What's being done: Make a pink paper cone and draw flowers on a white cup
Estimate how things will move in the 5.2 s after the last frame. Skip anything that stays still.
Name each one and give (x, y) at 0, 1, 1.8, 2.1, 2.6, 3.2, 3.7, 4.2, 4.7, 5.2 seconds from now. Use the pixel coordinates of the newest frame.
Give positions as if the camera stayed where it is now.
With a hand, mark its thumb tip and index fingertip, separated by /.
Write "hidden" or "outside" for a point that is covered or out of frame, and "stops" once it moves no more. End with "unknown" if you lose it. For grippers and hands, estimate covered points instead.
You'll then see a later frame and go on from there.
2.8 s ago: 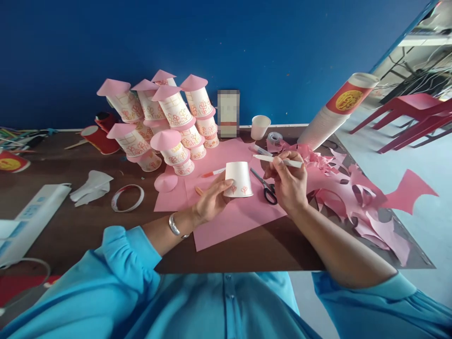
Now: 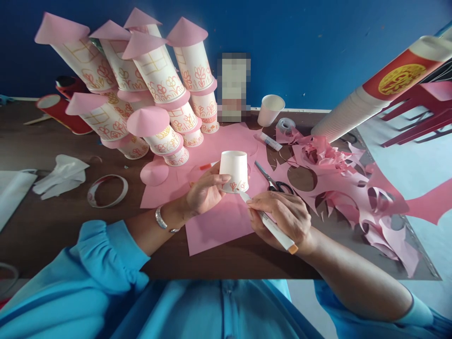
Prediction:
white marker with orange end: (269, 223) (281, 214) (276, 213) (274, 216) (275, 221) (286, 226) (278, 214) (277, 213) (276, 221) (277, 228)
left hand: (230, 177)/(240, 168) (227, 167)/(240, 164) (229, 170)/(242, 169) (229, 170)/(242, 171) (228, 170)/(244, 169) (227, 167)/(241, 162) (225, 163)/(244, 166) (226, 162)/(244, 166) (224, 161)/(243, 165) (230, 173)/(243, 164)
right hand: (253, 204)/(250, 212) (262, 197)/(259, 202) (259, 198)/(255, 201) (257, 201)/(254, 205) (256, 205)/(251, 210) (263, 206)/(260, 213) (260, 199)/(256, 201) (259, 198)/(256, 202) (257, 205)/(254, 212) (259, 211)/(255, 218)

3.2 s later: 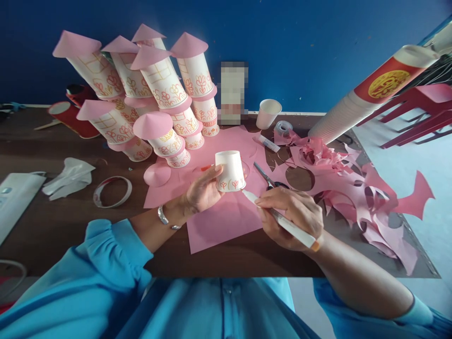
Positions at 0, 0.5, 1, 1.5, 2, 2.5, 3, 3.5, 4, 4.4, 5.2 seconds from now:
white marker with orange end: (282, 220) (274, 210) (274, 209) (273, 217) (274, 223) (279, 211) (274, 212) (271, 218) (267, 220) (280, 213) (273, 214)
left hand: (226, 167)/(240, 162) (225, 164)/(243, 167) (225, 163)/(243, 167) (224, 162)/(242, 165) (229, 173)/(242, 164) (225, 160)/(244, 162) (227, 165)/(244, 165) (228, 164)/(245, 166) (229, 172)/(240, 175) (227, 164)/(243, 166) (229, 166)/(244, 169)
right hand: (260, 203)/(258, 209) (258, 196)/(254, 198) (257, 195)/(254, 199) (255, 202)/(253, 209) (257, 208)/(253, 214) (259, 197)/(256, 200) (257, 198)/(253, 202) (254, 204)/(250, 209) (252, 207)/(249, 214) (261, 198)/(258, 204) (255, 198)/(253, 204)

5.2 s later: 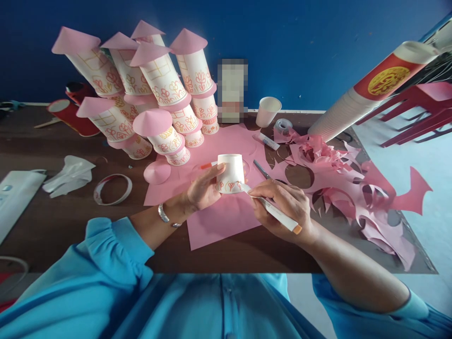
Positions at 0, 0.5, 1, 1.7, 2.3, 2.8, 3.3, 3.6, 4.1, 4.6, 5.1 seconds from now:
white marker with orange end: (272, 210) (270, 216) (282, 213) (272, 209) (270, 210) (270, 214) (277, 216) (276, 211) (273, 211) stops
right hand: (255, 195)/(252, 200) (253, 202)/(250, 209) (260, 200)/(257, 204) (256, 195)/(251, 200) (253, 196)/(250, 202) (253, 202)/(250, 208) (258, 204)/(255, 209) (258, 196)/(255, 202) (256, 195)/(252, 202) stops

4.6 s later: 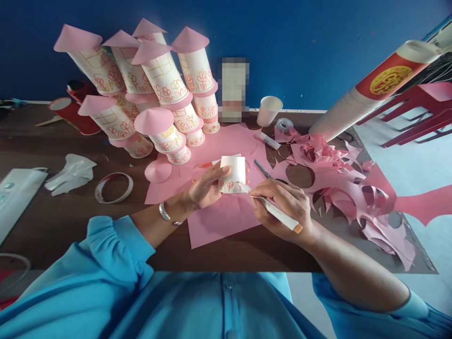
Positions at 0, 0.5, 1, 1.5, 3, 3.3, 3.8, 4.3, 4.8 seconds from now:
right hand: (256, 194)/(252, 200) (254, 195)/(251, 202) (254, 201)/(249, 206) (259, 204)/(253, 207) (254, 198)/(249, 204) (254, 201)/(249, 207) (259, 200)/(255, 204) (256, 196)/(253, 201) (255, 195)/(251, 200)

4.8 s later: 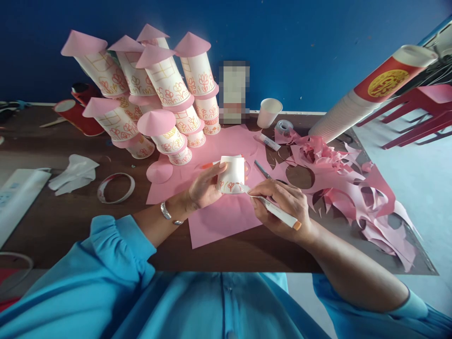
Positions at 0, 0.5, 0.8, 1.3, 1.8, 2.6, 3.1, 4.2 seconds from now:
white paper cup with drawn flowers: (232, 174) (232, 174) (232, 174) (234, 173) (232, 174) (237, 172) (213, 167) (207, 173)
white marker with orange end: (270, 208) (268, 207) (268, 212) (282, 205) (291, 192) (267, 172) (262, 171) (248, 174)
left hand: (231, 162)/(245, 166) (231, 162)/(246, 164) (229, 162)/(244, 165) (229, 159)/(243, 161) (228, 159)/(243, 162) (232, 176)/(246, 163) (218, 193)/(220, 160) (209, 197)/(215, 168)
right hand: (255, 195)/(251, 200) (254, 197)/(250, 202) (254, 200)/(248, 207) (263, 196)/(260, 199) (269, 191)/(269, 177) (239, 191)/(249, 165) (233, 187)/(240, 160) (235, 177)/(233, 167)

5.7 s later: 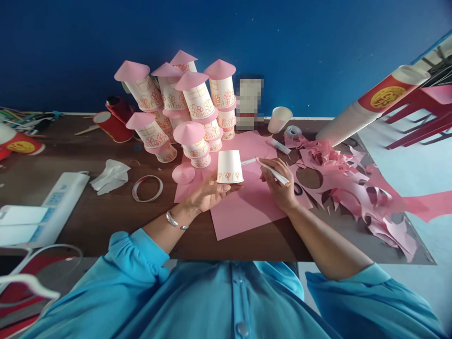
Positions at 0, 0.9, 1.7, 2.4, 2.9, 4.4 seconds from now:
white marker with orange end: (273, 171) (275, 203) (271, 202) (269, 205) (269, 204) (273, 191)
left hand: (230, 188)/(235, 168) (236, 187)/(241, 169) (238, 189)/(240, 174) (238, 190)/(240, 174) (240, 190)/(242, 177) (232, 181)/(239, 163)
right hand: (262, 168)/(257, 162) (258, 195)/(256, 196) (255, 193)/(253, 195) (254, 196)/(250, 196) (253, 196)/(249, 197) (259, 191)/(258, 178)

